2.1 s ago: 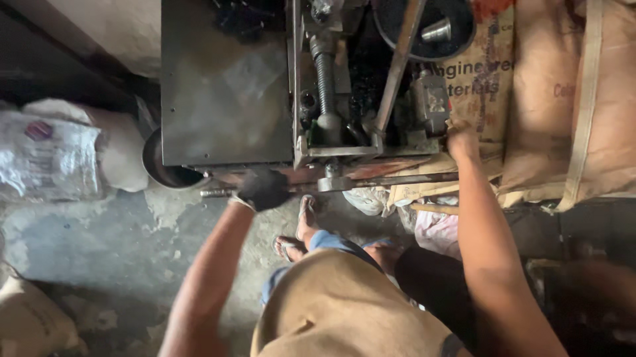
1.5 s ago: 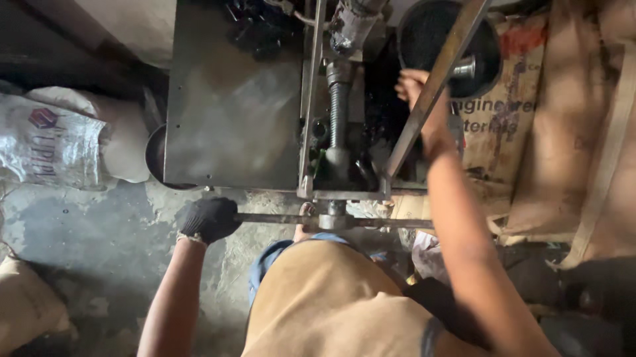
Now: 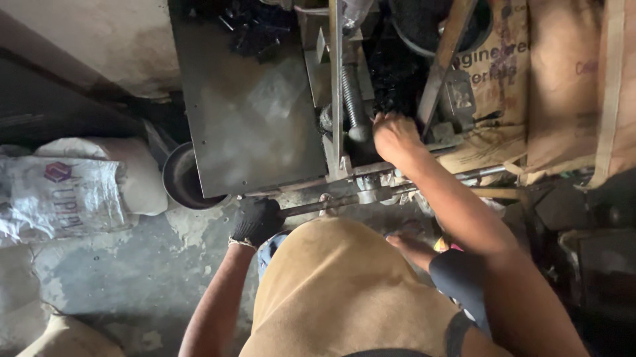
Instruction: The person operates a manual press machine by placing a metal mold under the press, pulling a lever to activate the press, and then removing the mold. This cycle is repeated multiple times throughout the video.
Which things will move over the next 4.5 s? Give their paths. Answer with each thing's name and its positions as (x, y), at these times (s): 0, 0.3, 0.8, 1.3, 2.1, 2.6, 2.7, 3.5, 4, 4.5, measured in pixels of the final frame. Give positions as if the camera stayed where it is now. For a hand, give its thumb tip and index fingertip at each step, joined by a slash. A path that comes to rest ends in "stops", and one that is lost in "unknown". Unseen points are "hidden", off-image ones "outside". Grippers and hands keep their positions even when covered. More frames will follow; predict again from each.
long steel screw handle bar: (366, 196) (367, 195) (372, 195) (370, 196) (371, 192) (377, 191) (378, 192) (377, 194) (376, 196) (380, 204)
thin metal pick tool: hidden (369, 69) (361, 55) (349, 63) (389, 57) (411, 56) (414, 56) (459, 53) (440, 86) hidden
right hand: (385, 130)/(385, 124) (382, 95)/(384, 85) (374, 77)/(374, 67) (360, 79)/(359, 69) (400, 88)/(401, 71) outside unknown

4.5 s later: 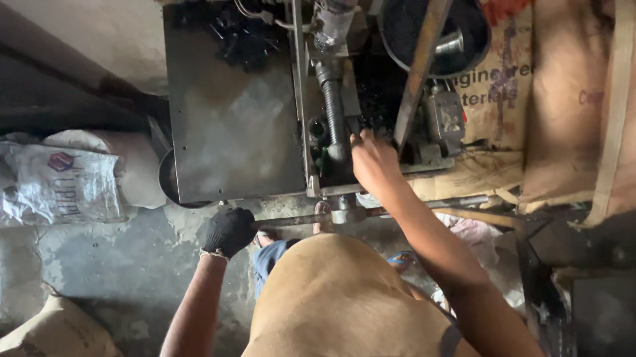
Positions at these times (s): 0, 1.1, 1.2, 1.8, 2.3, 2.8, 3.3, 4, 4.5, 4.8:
long steel screw handle bar: (346, 215) (412, 216) (398, 219) (352, 216) (399, 212) (390, 220) stops
metal mold half with pins: hidden hidden hidden hidden hidden hidden (277, 61) (211, 143) (210, 131) (233, 141)
metal mold half with round cavities: hidden hidden hidden hidden hidden hidden (297, 74) (243, 147) (250, 155) (265, 160)
left hand: (256, 224)/(250, 225) (278, 224)/(280, 211) (271, 217)/(276, 207) (226, 186)/(230, 179) (232, 180)/(236, 172) (299, 64)/(278, 44) (275, 68)/(253, 52) (232, 158)/(198, 117) (224, 156)/(208, 101) (245, 165)/(240, 116)
right hand: (360, 151)/(357, 141) (506, 200)/(502, 198) (415, 202)/(413, 198) (412, 188)/(404, 188) (541, 189)/(520, 190) (346, 46)/(352, 54) (360, 45)/(357, 47) (324, 141)/(329, 146) stops

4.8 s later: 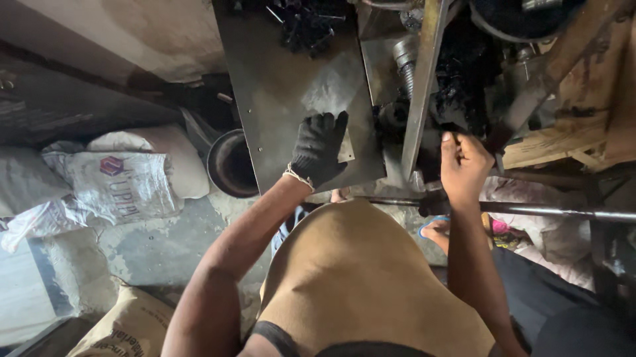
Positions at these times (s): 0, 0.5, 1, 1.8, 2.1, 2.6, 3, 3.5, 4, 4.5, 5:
metal mold half with pins: (333, 139) (303, 152) (280, 163) (281, 158) (275, 139) (267, 133) (267, 133) (267, 133) (263, 127) (276, 135) (283, 133)
metal mold half with round cavities: (346, 149) (326, 141) (326, 141) (326, 141) (321, 140) (323, 139) (329, 132) (327, 137) (313, 143) (288, 137) (296, 137)
black molded plastic piece: hidden (328, 145) (324, 143) (326, 86) hidden hidden hidden hidden hidden hidden hidden
left hand: (347, 164)/(344, 111) (319, 176)/(296, 124) (296, 191)/(249, 142) (298, 181)/(255, 136) (288, 163)/(255, 109) (286, 183)/(284, 171) (314, 167)/(313, 155) (275, 202)/(275, 198) (259, 145)/(250, 128) (269, 145)/(267, 123) (301, 150)/(274, 131)
right hand: (447, 134)/(451, 138) (436, 155)/(436, 154) (337, 141)/(344, 134) (311, 94)/(318, 68) (333, 162)/(311, 126) (340, 147)/(327, 124) (341, 151)/(337, 135) (342, 146)/(328, 128) (325, 167)/(301, 125) (281, 165)/(276, 116) (425, 162)/(428, 152)

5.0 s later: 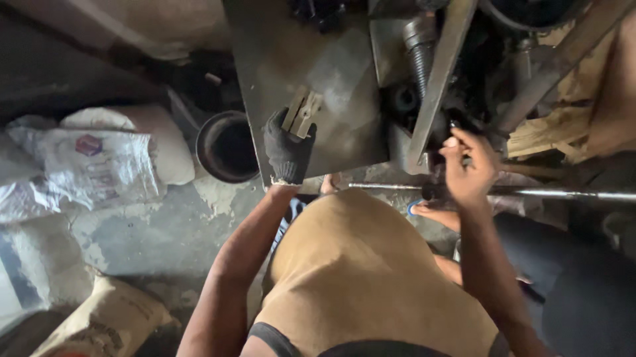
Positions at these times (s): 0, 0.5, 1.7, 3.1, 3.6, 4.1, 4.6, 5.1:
long steel screw handle bar: (497, 191) (497, 191) (497, 191) (505, 180) (504, 181) (473, 181) (446, 183) (446, 183)
metal mold half with pins: (296, 110) (376, 36) hidden hidden hidden hidden hidden hidden
metal mold half with round cavities: (308, 115) (389, 41) hidden hidden hidden hidden hidden hidden
left hand: (316, 126)/(289, 106) (389, 55)/(366, 34) (401, 23)/(391, 19) (316, 172)/(318, 160) (384, 201)/(385, 174) (358, 207)/(347, 202) (348, 212)/(338, 209) (384, 193)/(376, 192)
right hand: (447, 139)/(450, 129) (462, 123)/(465, 119) (464, 118)/(467, 114) (461, 205)/(454, 181) outside (617, 143)/(607, 143) (560, 138)/(548, 136) (560, 142)/(553, 135)

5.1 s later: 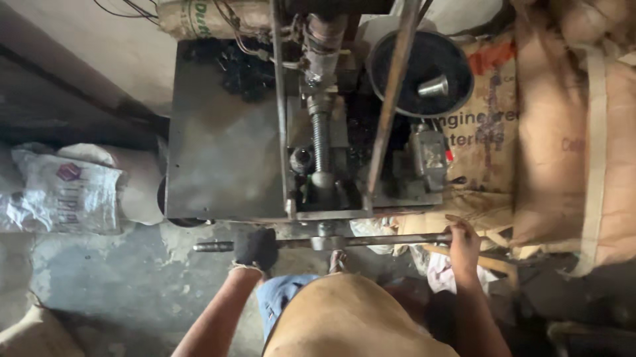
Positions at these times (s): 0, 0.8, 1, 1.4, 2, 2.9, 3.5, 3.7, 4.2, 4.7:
small black switch lever: (456, 180) hidden hidden hidden hidden hidden hidden hidden hidden (450, 192)
left hand: (276, 245)/(272, 243) (269, 249)/(267, 249) (268, 252)/(268, 250) (277, 258)/(271, 256) (281, 257)/(273, 257) (283, 254)/(273, 255) (281, 255)/(272, 254) (283, 254)/(274, 254) (286, 252)/(276, 256) (283, 244)/(277, 242)
right hand: (456, 223)/(453, 217) (432, 150)/(438, 134) (434, 146)/(434, 137) (437, 147)/(435, 141) (441, 145)/(437, 141) (440, 144)/(438, 138) (440, 145)/(438, 140) (445, 144)/(440, 140) (463, 145)/(459, 134) (450, 176)/(457, 176)

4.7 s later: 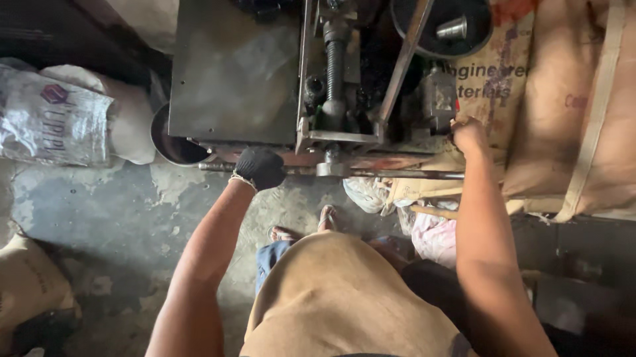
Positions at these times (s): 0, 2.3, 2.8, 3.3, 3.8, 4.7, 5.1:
long steel screw handle bar: (333, 171) (334, 160) (334, 160) (336, 162) (343, 169) (300, 164) (322, 184)
small black switch lever: (455, 127) hidden (464, 108) stops
left hand: (280, 172)/(274, 171) (238, 159)/(233, 158) (240, 158)/(234, 158) (244, 161)/(234, 161) (250, 168)/(240, 169) (224, 126)/(227, 119) (216, 127)/(220, 118)
right hand: (451, 120)/(457, 122) outside unknown

